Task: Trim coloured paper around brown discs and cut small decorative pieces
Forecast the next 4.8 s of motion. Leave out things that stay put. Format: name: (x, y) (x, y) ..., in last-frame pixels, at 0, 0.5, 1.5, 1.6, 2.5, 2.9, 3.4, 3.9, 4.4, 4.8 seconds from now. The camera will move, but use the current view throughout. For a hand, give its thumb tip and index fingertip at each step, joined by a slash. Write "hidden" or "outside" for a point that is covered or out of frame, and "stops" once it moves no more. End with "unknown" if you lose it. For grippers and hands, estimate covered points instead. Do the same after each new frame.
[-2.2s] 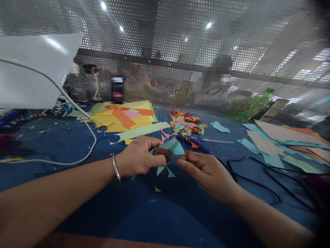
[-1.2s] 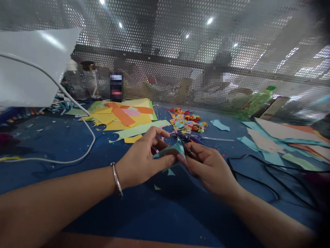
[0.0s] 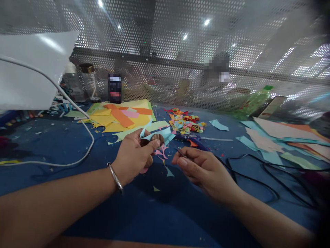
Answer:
dark-handled thread snips: (184, 155) (179, 150) (180, 152) (180, 152) (181, 150) (181, 149) (180, 150) (180, 152) stops
brown wooden disc: (157, 141) (158, 139) (168, 152) (169, 152) (166, 148) (167, 148) (165, 148) stops
light blue paper piece: (160, 134) (161, 129) (173, 142) (173, 142) (171, 139) (169, 139) (166, 135) (167, 132) (169, 132) (175, 132)
left hand: (163, 141)/(148, 140) (164, 138)/(155, 138) (176, 152)/(164, 154) (175, 152)/(163, 152) (173, 149)/(164, 147) (174, 148)/(167, 148) (172, 150)/(167, 151) (170, 151)/(163, 153) (168, 151)/(165, 154) (168, 151)/(164, 156)
right hand: (177, 158)/(178, 166) (179, 150)/(175, 164) (181, 150)/(184, 170) (181, 151)/(186, 171) (183, 151)/(187, 170) (182, 150)/(187, 170) (183, 152)/(187, 171) (181, 152)/(187, 171) stops

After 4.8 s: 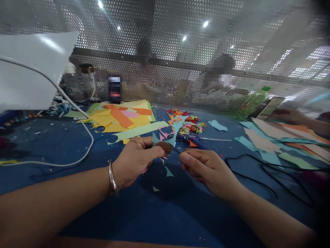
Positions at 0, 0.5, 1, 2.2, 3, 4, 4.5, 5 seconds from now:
dark-handled thread snips: (179, 153) (179, 154) (178, 154) (187, 152) (179, 154) stops
light blue paper piece: (175, 132) (180, 134) (184, 140) (185, 139) (186, 144) (187, 146) stops
left hand: (167, 151)/(164, 156) (162, 154)/(167, 156) (162, 155)/(166, 161) (173, 155)/(165, 154) (174, 155)/(165, 155) (170, 155)/(171, 157) (167, 156)/(169, 159) (167, 158)/(169, 160)
right hand: (180, 154)/(187, 172) (179, 156)/(188, 173) (179, 156)/(186, 173) (178, 154)/(178, 159) (180, 155)/(185, 171) (182, 156)/(188, 173) (182, 156)/(189, 173) (181, 158)/(190, 174)

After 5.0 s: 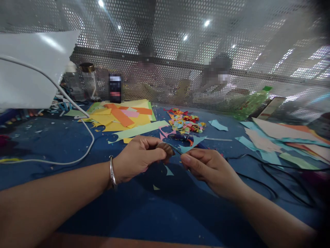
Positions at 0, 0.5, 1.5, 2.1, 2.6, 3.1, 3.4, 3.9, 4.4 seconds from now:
dark-handled thread snips: (179, 154) (179, 154) (179, 154) (179, 154) (179, 154) (180, 154) (180, 154) (185, 147) (185, 148)
brown wooden disc: (165, 151) (164, 153) (166, 155) (166, 150) (168, 152) (169, 152) (169, 152) (167, 159) (159, 178)
left hand: (167, 156)/(169, 158) (166, 157)/(169, 160) (166, 161)/(171, 162) (171, 153)/(167, 151) (175, 155)/(171, 153) (175, 155)/(170, 152) (175, 155)/(171, 153) (173, 164)/(170, 161) (168, 160)/(168, 149)
right hand: (181, 156)/(190, 173) (180, 158)/(191, 173) (180, 155)/(188, 170) (177, 157)/(189, 171) (178, 156)/(188, 171) (178, 156)/(191, 172) (179, 156)/(188, 172) (185, 149)/(191, 164) (184, 152)/(190, 164)

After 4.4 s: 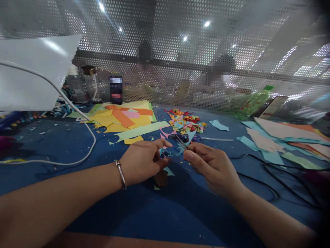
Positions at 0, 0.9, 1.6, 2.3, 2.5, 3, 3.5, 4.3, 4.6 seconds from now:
dark-handled thread snips: (186, 148) (189, 164) (186, 169) (186, 168) (187, 167) (187, 167) (187, 166) (191, 156) (186, 154)
brown wooden disc: (160, 178) (166, 182) stops
light blue paper piece: (181, 147) (182, 118) (180, 123) stops
pink paper offcut: (164, 134) (164, 134) (167, 140) (167, 139) (167, 137) (168, 138) (174, 122) (175, 119) (175, 119)
left hand: (169, 160)/(169, 149) (180, 112)/(181, 117) (163, 138)/(162, 136) (160, 136)/(162, 136) (158, 131)/(161, 133) (162, 132)/(162, 134) (172, 115)/(176, 115) (144, 136)/(141, 137) (161, 161)/(159, 154)
right hand: (184, 152)/(190, 164) (177, 166)/(185, 172) (174, 177)/(181, 180) (176, 176)/(184, 178) (178, 178)/(184, 179) (177, 177)/(185, 178) (177, 176)/(185, 178) (181, 161)/(191, 168) (178, 157)/(190, 166)

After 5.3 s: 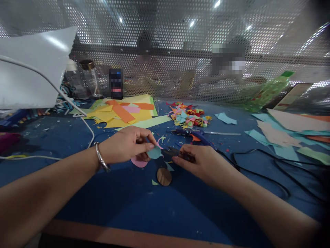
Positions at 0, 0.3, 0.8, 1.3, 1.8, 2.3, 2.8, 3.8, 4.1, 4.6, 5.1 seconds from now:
dark-handled thread snips: (181, 155) (179, 157) (179, 159) (183, 164) stops
light blue paper circle: (154, 152) (157, 145) (157, 145) (163, 156) (166, 159) (166, 160) (166, 160) (167, 161) (167, 162) (164, 153) (167, 159)
left hand: (154, 149)/(156, 151) (157, 140)/(156, 142) (157, 144)/(156, 144) (166, 153)/(164, 157) (167, 157)/(170, 174) (165, 169)/(171, 174) (164, 167)/(170, 170) (161, 169)/(161, 169) (160, 168)/(156, 171) (161, 160)/(156, 162) (162, 165)/(162, 166)
right hand: (174, 156)/(185, 165) (177, 160)/(184, 164) (177, 163)/(186, 165) (173, 165)/(170, 166) (176, 159)/(176, 166) (174, 160)/(175, 166) (174, 160)/(174, 166) (174, 166)/(176, 173) (175, 166)/(176, 173) (180, 157)/(177, 162) (175, 161)/(175, 167)

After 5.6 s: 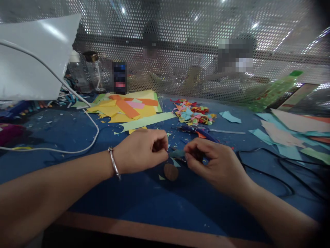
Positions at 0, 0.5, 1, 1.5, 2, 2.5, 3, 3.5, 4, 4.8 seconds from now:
light blue paper circle: (177, 154) (165, 129) (155, 127) (160, 129) (165, 138) (169, 143) (171, 146) (173, 149) stops
left hand: (164, 154)/(166, 154) (165, 132)/(168, 128) (158, 125)/(161, 125) (165, 133)/(164, 130) (171, 136)/(168, 139) (179, 140)/(169, 143) (174, 145)/(174, 148) (177, 151)/(175, 153) (174, 152)/(174, 156) (175, 157)/(173, 157)
right hand: (188, 156)/(188, 161) (188, 150)/(189, 156) (187, 161)/(190, 166) (196, 144)/(194, 145) (188, 146)/(183, 146) (178, 151)/(173, 152) (178, 146)/(175, 151) (178, 147)/(178, 152) (178, 147)/(177, 148) (179, 149)/(179, 154)

